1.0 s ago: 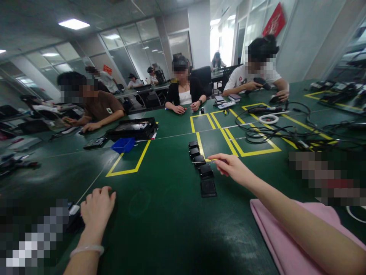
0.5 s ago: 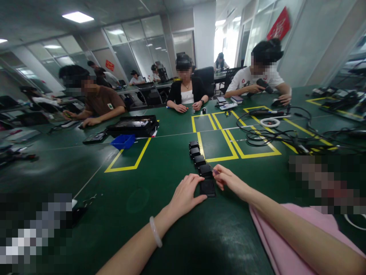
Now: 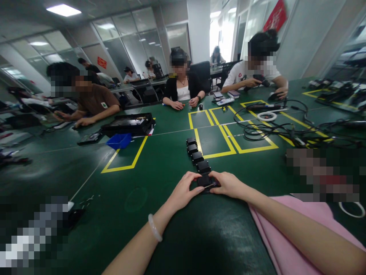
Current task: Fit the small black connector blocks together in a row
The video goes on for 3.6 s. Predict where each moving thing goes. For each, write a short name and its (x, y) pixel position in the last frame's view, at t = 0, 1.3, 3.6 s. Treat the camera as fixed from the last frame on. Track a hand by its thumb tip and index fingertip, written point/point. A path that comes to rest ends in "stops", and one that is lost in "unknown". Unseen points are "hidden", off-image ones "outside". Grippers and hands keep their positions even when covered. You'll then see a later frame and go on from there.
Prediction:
small screwdriver: (214, 183) (215, 179) (218, 175)
small black cover plate: (205, 180) (178, 178) (177, 178)
left hand: (203, 187)/(203, 177) (176, 172)/(175, 170) (49, 224)/(36, 231)
right hand: (212, 191)/(209, 180) (210, 181)/(210, 181) (211, 178)/(211, 181)

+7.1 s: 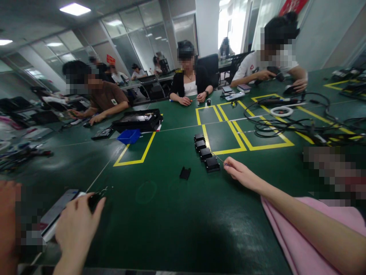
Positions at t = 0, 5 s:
right hand: (225, 167)/(226, 170) (217, 171)/(215, 162)

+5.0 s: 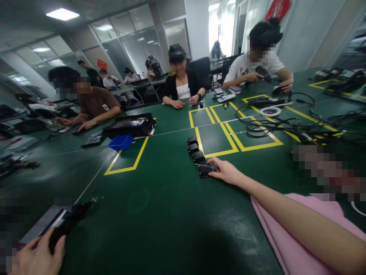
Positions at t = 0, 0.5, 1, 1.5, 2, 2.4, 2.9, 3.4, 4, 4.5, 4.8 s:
small screwdriver: (208, 167) (210, 171) (218, 159) (229, 145) (227, 151) (215, 166) (212, 175) stops
black connector block: (205, 170) (204, 176) (207, 179) (205, 182) stops
black connector block: (198, 157) (198, 157) (198, 157) (198, 157) (204, 166) stops
black connector block: (193, 148) (193, 148) (193, 148) (195, 150) (201, 155) (197, 156) stops
black connector block: (192, 141) (192, 141) (192, 141) (193, 142) (198, 147) stops

